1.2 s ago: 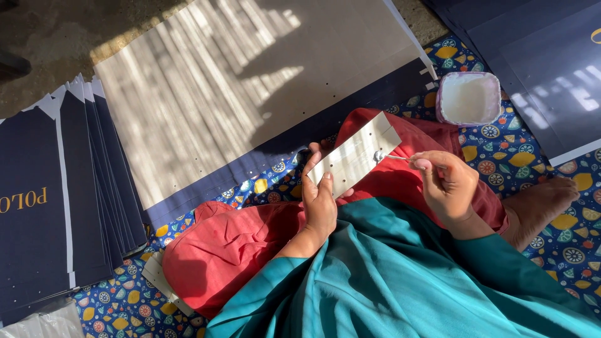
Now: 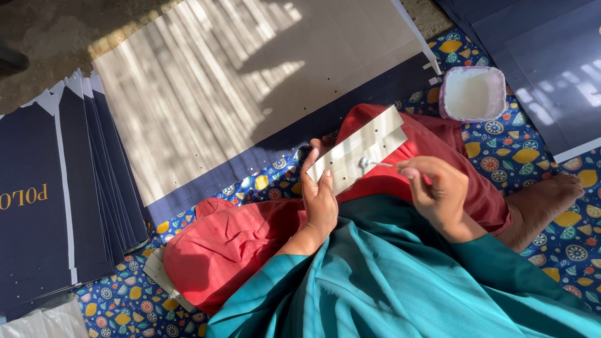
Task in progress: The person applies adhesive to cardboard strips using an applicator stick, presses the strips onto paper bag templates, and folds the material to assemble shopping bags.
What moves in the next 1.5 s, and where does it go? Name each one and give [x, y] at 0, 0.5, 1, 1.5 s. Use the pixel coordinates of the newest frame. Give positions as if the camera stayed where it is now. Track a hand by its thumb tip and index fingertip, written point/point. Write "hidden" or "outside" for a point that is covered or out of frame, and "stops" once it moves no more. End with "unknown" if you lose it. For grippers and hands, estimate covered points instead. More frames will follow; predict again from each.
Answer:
glue applicator stick: [380, 164] [368, 163] [391, 142] [361, 167]
left hand: [329, 173]/[316, 153] [335, 173]/[330, 154] stops
right hand: [402, 168]/[400, 169] [387, 164]/[386, 163] [420, 137]/[414, 142] [382, 168]/[383, 168]

